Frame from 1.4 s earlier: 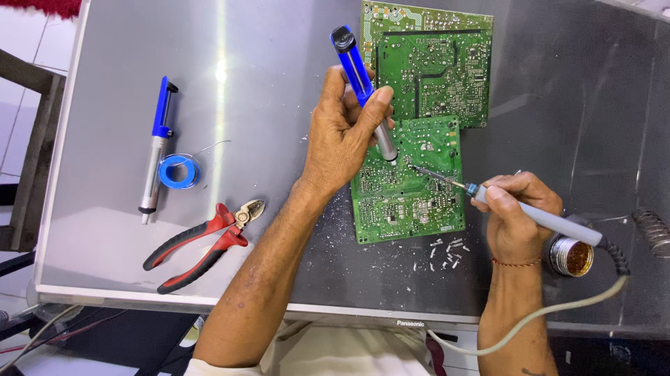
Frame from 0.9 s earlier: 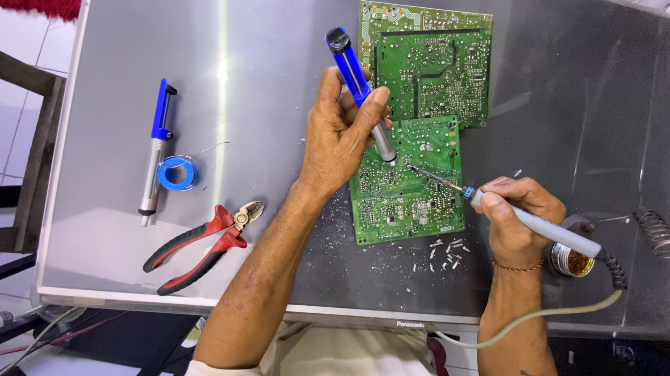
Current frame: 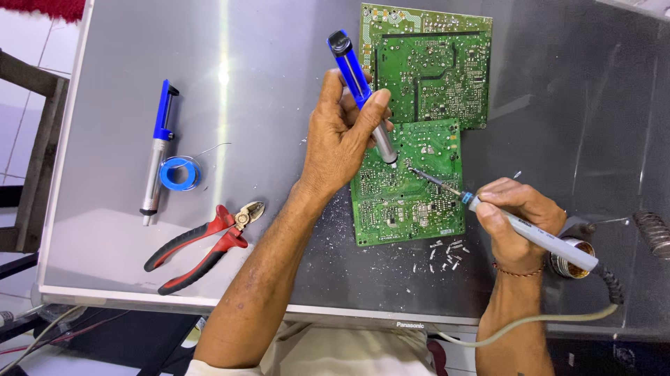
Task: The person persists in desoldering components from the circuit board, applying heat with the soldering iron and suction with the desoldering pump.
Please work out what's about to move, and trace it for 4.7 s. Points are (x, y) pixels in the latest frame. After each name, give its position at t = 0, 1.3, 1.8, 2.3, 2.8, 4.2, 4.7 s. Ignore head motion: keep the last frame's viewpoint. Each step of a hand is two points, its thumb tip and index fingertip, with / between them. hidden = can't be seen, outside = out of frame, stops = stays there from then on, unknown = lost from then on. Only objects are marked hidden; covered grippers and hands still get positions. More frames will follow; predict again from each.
blue and silver desoldering pump: (366, 103) hidden hidden hidden (362, 103) (368, 122) (379, 125)
right hand: (480, 203)/(485, 202) (484, 193)/(481, 193) (481, 192)/(479, 191) (481, 194)/(479, 191) (484, 191)/(484, 188) (491, 198)/(495, 194) (492, 198)/(495, 192)

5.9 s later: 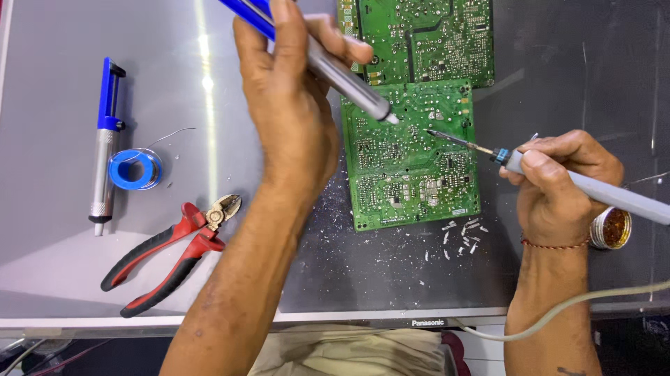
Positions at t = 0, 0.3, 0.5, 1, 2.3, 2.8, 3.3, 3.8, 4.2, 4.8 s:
blue and silver desoldering pump: (309, 50) (284, 69) (292, 67) (343, 58) (372, 76) (372, 77) (373, 76) (372, 76) (373, 77) (379, 80)
left hand: (283, 9)/(289, 4) (221, 5)/(306, 60) (252, 17)/(313, 26) (365, 43)/(352, 25) (403, 69)/(380, 55) (403, 70)/(383, 57) (405, 70)/(383, 58) (405, 71)/(384, 54) (404, 70)/(383, 56) (412, 76)/(389, 60)

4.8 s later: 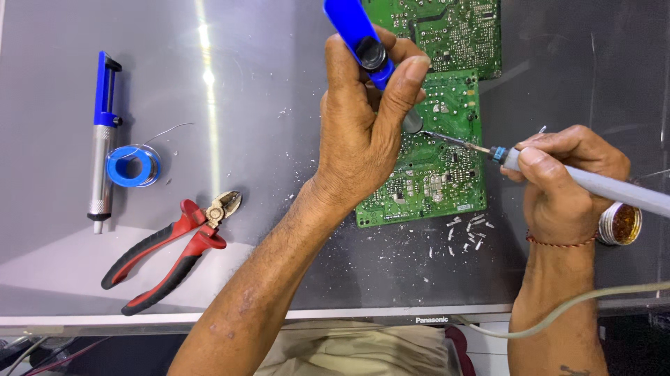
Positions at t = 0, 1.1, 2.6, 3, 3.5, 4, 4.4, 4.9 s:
blue and silver desoldering pump: (380, 71) (393, 79) (361, 70) stops
left hand: (415, 67)/(390, 50) (431, 80)/(402, 61) (391, 56)/(369, 45) stops

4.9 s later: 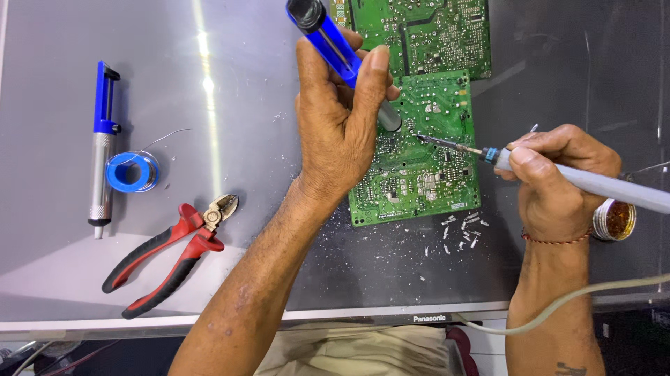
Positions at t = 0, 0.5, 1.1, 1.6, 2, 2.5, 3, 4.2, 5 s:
blue and silver desoldering pump: (350, 71) (350, 70) (350, 71) (349, 71) (331, 64) (309, 78) (318, 73) (378, 77) (337, 65)
left hand: (380, 57)/(360, 47) (378, 57)/(357, 49) (380, 56)/(359, 48) (378, 58)/(358, 49) (340, 31)/(337, 29) (246, 9)/(326, 79) (293, 40)/(317, 11) (405, 75)/(381, 57) (336, 43)/(324, 38)

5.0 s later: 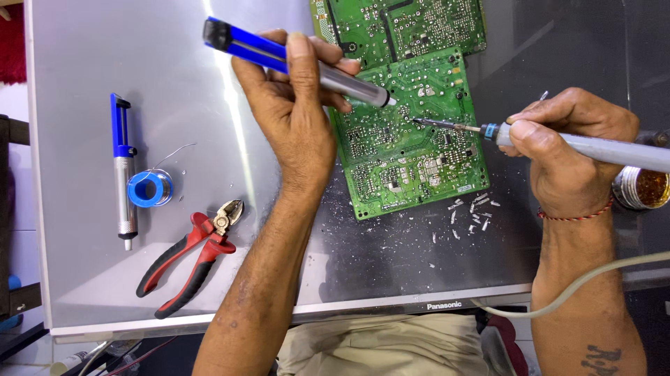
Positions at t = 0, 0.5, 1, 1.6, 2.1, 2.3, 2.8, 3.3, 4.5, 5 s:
blue and silver desoldering pump: (304, 66) (320, 71) (322, 70) (292, 44) (246, 70) (260, 47) (319, 79) (334, 88) (311, 82) (296, 80)
grey-handled soldering iron: (539, 139) (535, 139) (534, 139) (535, 139) (542, 144) (536, 142) (535, 141) (536, 139) (559, 135) (585, 123)
left hand: (296, 45)/(288, 42) (328, 52)/(315, 49) (339, 55)/(320, 46) outside/(270, 0) (201, 30)/(215, 0) (255, 21)/outside (335, 77)/(309, 60) (355, 87)/(327, 67) (319, 71)/(303, 57) (296, 61)/(287, 53)
right hand: (518, 127)/(520, 125) (515, 128)/(515, 127) (512, 128)/(511, 126) (512, 125)/(510, 126) (517, 127)/(514, 130) (511, 127)/(509, 129) (514, 128)/(516, 126) (515, 127)/(516, 125) (539, 123)/(544, 117) (566, 112)/(564, 117)

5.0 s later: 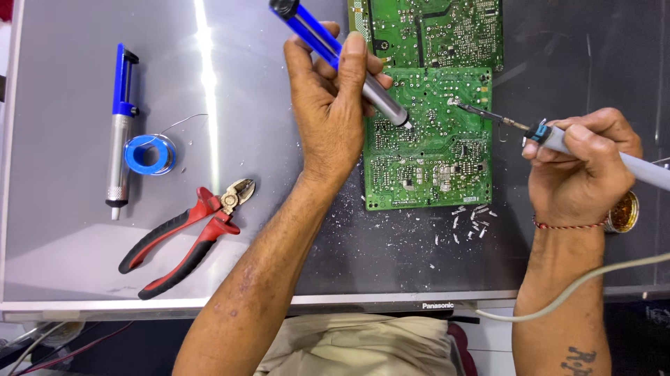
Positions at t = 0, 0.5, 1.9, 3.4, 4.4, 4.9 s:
blue and silver desoldering pump: (345, 63) (342, 64) (346, 77) (376, 73) (421, 102) (423, 102)
grey-handled soldering iron: (588, 148) (567, 202) (559, 253) (540, 263) (542, 281) (540, 280)
left hand: (354, 43)/(339, 35) (365, 48)/(346, 36) (358, 51)/(347, 46) (389, 50)/(372, 35) (451, 97)/(425, 73) (452, 101)/(427, 73)
right hand: (572, 137)/(570, 140) (552, 189)/(544, 167) (575, 237)/(540, 228) (531, 247)/(536, 236) (536, 266)/(544, 266) (535, 264)/(541, 265)

